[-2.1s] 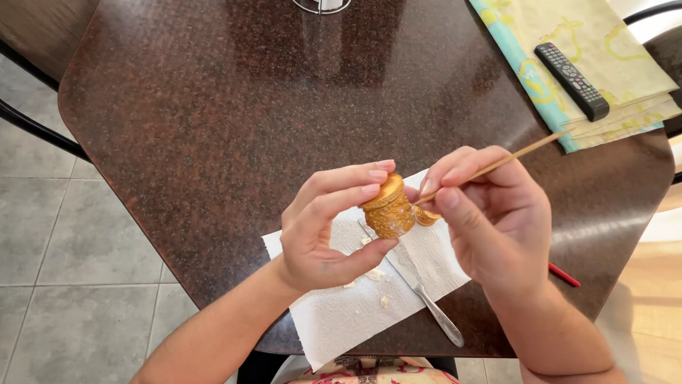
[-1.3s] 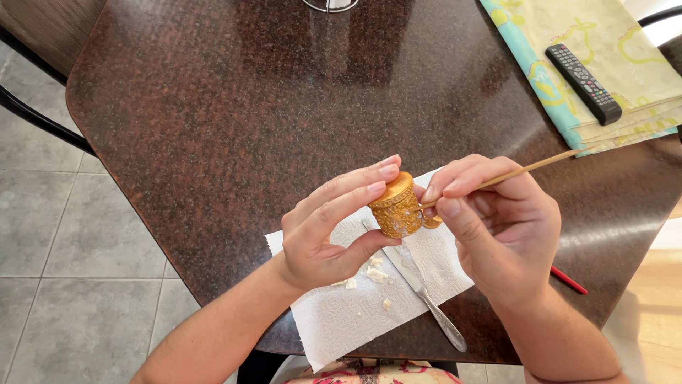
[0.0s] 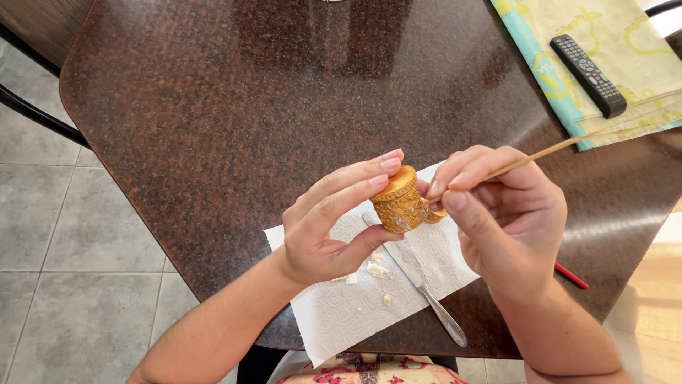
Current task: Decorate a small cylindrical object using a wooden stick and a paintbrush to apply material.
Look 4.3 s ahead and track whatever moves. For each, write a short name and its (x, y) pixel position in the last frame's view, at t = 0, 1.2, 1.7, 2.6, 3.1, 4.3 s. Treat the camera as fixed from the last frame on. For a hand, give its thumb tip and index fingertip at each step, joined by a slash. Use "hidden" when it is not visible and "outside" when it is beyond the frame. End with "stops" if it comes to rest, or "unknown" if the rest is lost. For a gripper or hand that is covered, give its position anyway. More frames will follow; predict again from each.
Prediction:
ornate golden cylinder: (399, 199) (390, 187) stops
thin wooden stick: (503, 170) (493, 164) (490, 167) (488, 174) stops
left hand: (395, 232)/(382, 184) (392, 216)/(378, 176) stops
right hand: (452, 195)/(457, 190) (440, 187)/(448, 181) (442, 184)/(451, 182) (438, 190)/(447, 187) stops

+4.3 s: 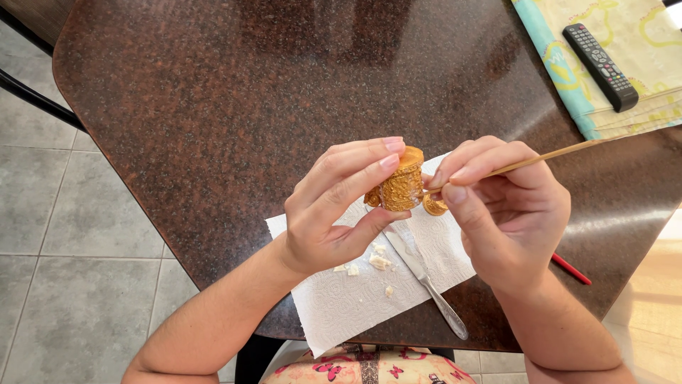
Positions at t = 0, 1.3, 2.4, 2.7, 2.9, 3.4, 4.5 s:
thin wooden stick: (508, 167) (494, 154) (504, 167) (510, 166) (514, 167) (505, 163) (502, 163)
left hand: (404, 209)/(393, 163) (398, 211)/(380, 166) (402, 211)/(384, 163) (401, 210)/(385, 162) (401, 210)/(385, 162) (401, 212)/(379, 169) (400, 209)/(377, 162)

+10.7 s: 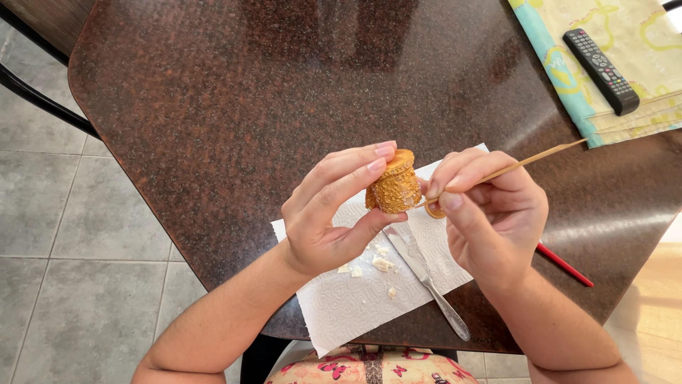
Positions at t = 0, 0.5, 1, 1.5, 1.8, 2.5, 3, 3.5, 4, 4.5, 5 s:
ornate golden cylinder: (394, 182) (397, 183) (397, 183) (397, 182) (398, 182) (399, 179) (398, 185) (401, 186) (403, 188) (408, 194) (407, 194)
thin wooden stick: (500, 173) (439, 234) (417, 249) (412, 266) (413, 269) (435, 267) (548, 178) (513, 155) (524, 168) (533, 172) (520, 165)
left hand: (400, 215)/(380, 167) (403, 210)/(383, 164) (407, 205)/(387, 165) (407, 203)/(388, 163) (410, 203)/(389, 163) (410, 203)/(390, 158) (404, 215)/(382, 164) (407, 218)/(386, 173) (408, 221)/(389, 176) (406, 225)/(397, 186) (405, 226)/(394, 183)
right hand: (449, 196)/(453, 192) (425, 238)/(416, 235) (405, 248)/(397, 245) (419, 271)/(411, 264) (421, 271)/(416, 265) (422, 273)/(419, 273) (497, 188)/(498, 182) (469, 182)/(472, 175) (463, 189)/(469, 184) (464, 198)/(471, 195) (468, 195)/(470, 189)

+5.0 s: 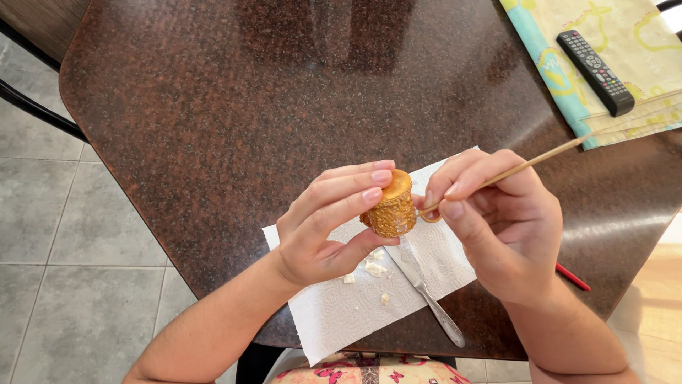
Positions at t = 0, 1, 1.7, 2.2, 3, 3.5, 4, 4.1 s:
thin wooden stick: (504, 175) (501, 178) (507, 201) (504, 198) (520, 206) (513, 202) stops

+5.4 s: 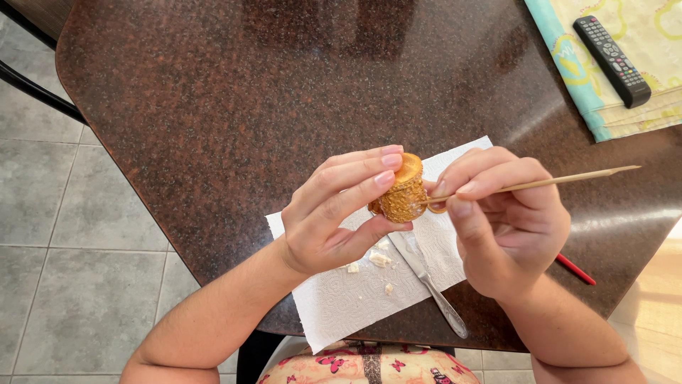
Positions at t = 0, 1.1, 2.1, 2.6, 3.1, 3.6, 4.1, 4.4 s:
thin wooden stick: (524, 186) (524, 184) (527, 183) (524, 174) (525, 177) (512, 172) (518, 172) (513, 176)

